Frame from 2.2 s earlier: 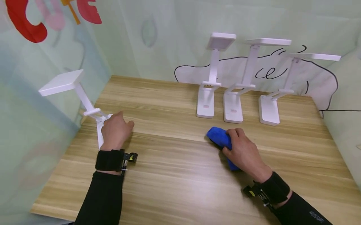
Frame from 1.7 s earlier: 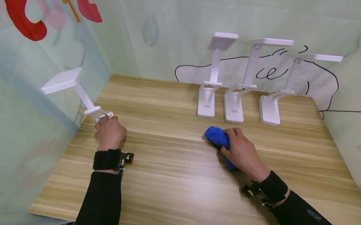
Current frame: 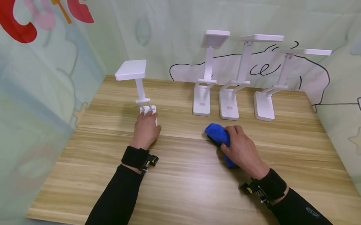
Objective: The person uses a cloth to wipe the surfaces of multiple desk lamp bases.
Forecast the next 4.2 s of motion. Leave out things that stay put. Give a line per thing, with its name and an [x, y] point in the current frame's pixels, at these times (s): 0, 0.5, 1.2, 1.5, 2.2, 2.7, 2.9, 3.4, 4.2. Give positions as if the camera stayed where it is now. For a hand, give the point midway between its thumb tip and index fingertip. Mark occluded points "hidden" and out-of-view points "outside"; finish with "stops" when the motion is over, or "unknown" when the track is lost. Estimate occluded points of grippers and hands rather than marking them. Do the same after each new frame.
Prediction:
white folding desk lamp: [140, 89] [159, 95] [185, 102] [192, 104] [207, 107] [207, 107] [209, 110] stops
blue cleaning cloth: [221, 137] [223, 137] [225, 136] [227, 135] [227, 136] [232, 130] [229, 132] [226, 136] [209, 134]
left hand: [162, 120] [177, 126] [193, 141] [197, 144] [205, 146] [205, 146] [206, 148] [204, 144] [205, 131]
right hand: [228, 136] [230, 135] [231, 135] [234, 134] [233, 129] [240, 130] [237, 133] [231, 135] [210, 138]

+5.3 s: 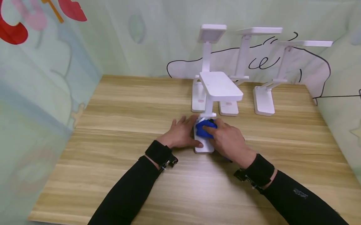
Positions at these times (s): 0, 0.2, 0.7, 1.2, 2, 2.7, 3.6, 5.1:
blue cleaning cloth: [207, 129] [208, 128] [210, 128] [211, 128] [210, 130] [216, 133] [220, 135] [212, 140]
right hand: [210, 133] [213, 131] [214, 131] [214, 133] [213, 134] [219, 136] [220, 124] [216, 146]

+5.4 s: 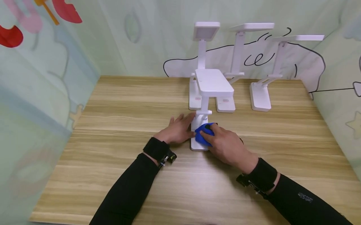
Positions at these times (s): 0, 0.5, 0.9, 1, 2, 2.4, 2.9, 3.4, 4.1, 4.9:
blue cleaning cloth: [204, 135] [210, 131] [206, 154] [203, 155] [218, 147] [217, 128] [217, 147] [226, 145] [198, 137] [201, 128]
right hand: [209, 139] [214, 137] [209, 158] [206, 159] [221, 147] [217, 120] [218, 149] [226, 132] [204, 126] [210, 142]

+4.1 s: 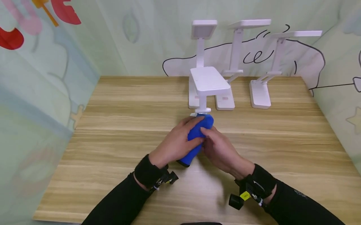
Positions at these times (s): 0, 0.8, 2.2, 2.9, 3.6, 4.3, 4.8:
blue cleaning cloth: [197, 135] [200, 127] [193, 125] [198, 107] [187, 119] [184, 139] [196, 137]
left hand: [207, 127] [201, 128] [195, 124] [200, 109] [193, 115] [190, 135] [199, 140]
right hand: [203, 124] [210, 141] stops

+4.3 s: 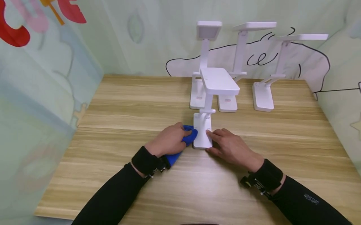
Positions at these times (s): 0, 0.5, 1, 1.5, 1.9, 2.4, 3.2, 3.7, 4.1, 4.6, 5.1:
blue cleaning cloth: [186, 140] [198, 138] [181, 129] [187, 143] [189, 150] [194, 157] [178, 152] [180, 136] [180, 138] [197, 141] [218, 137]
left hand: [192, 136] [201, 141] [188, 125] [197, 132] [196, 154] [205, 143] [198, 135] [189, 124] [190, 123] [204, 121] [213, 125]
right hand: [211, 140] [211, 140] [211, 140] [211, 140] [212, 140] [212, 140] [212, 139] [211, 138] [210, 138] [209, 140] [221, 130]

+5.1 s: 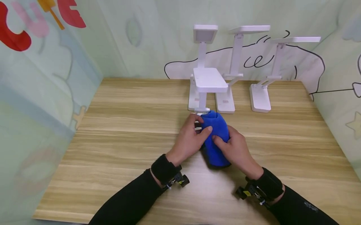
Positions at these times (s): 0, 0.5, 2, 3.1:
white folding desk lamp: [202, 101] [203, 100] [167, 70] [169, 63]
blue cleaning cloth: [215, 137] [225, 134] [222, 137] [221, 137]
left hand: [211, 126] [213, 142] [179, 111] [184, 102]
right hand: [219, 131] [231, 130] [228, 131] [226, 129]

